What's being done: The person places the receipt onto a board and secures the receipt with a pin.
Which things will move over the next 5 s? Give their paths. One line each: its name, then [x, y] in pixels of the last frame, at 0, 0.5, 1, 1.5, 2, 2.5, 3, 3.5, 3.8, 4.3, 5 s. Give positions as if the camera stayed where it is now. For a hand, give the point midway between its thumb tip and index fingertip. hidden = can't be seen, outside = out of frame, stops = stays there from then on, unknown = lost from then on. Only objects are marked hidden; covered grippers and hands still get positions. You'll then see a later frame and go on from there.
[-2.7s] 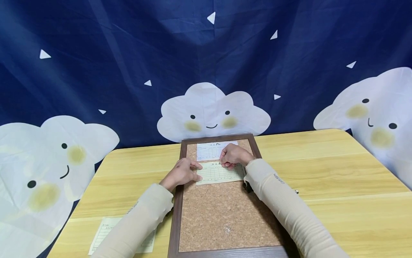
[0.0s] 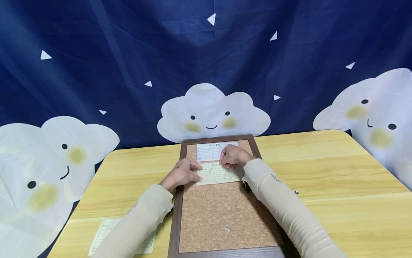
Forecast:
left hand: [201, 175] [201, 175] [201, 175] [199, 174] [194, 175] [191, 177] [188, 179] [182, 183] [178, 186] [173, 191] [165, 197]
right hand: [220, 164] [220, 164] [221, 164] [225, 162] [230, 163] [231, 166] [231, 170] [233, 173] [236, 174] [239, 178] [248, 182]

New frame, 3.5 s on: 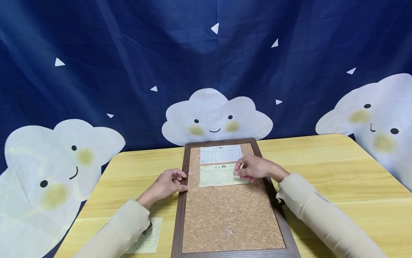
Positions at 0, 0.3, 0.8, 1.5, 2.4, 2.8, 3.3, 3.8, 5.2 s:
left hand: [185, 184] [181, 188] [177, 192] [169, 198] [155, 202] [150, 206] [144, 210] [134, 213] [114, 219]
right hand: [236, 175] [238, 177] [241, 180] [250, 184] [261, 190] [264, 192] [267, 194] [270, 196] [273, 197]

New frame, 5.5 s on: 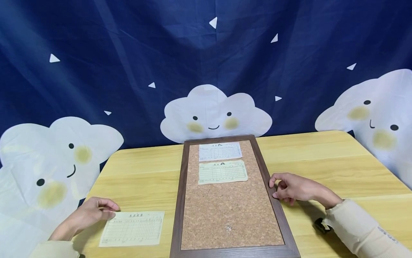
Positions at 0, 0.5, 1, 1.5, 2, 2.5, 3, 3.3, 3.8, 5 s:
pale yellow paper receipt: [133, 229] [136, 220] [137, 214] [137, 210] [141, 207] [146, 203] [150, 202] [151, 202] [155, 201] [171, 193]
left hand: [114, 215] [114, 209] [113, 204] [114, 199] [117, 195] [122, 193] [126, 192] [127, 192] [131, 192] [146, 182]
right hand: [272, 194] [272, 194] [272, 194] [272, 194] [273, 193] [273, 194] [272, 193] [272, 193] [271, 194] [263, 188]

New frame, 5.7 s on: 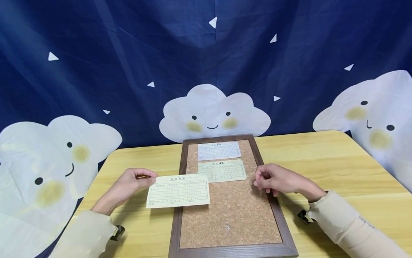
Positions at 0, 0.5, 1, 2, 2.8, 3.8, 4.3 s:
pale yellow paper receipt: [180, 191] [184, 191] [190, 191] [198, 188] [204, 188] [211, 187] [215, 186]
left hand: [155, 179] [159, 180] [164, 179] [172, 177] [178, 177] [184, 176] [188, 177]
right hand: [257, 186] [252, 186] [249, 187] [242, 185] [232, 186] [237, 185] [240, 184]

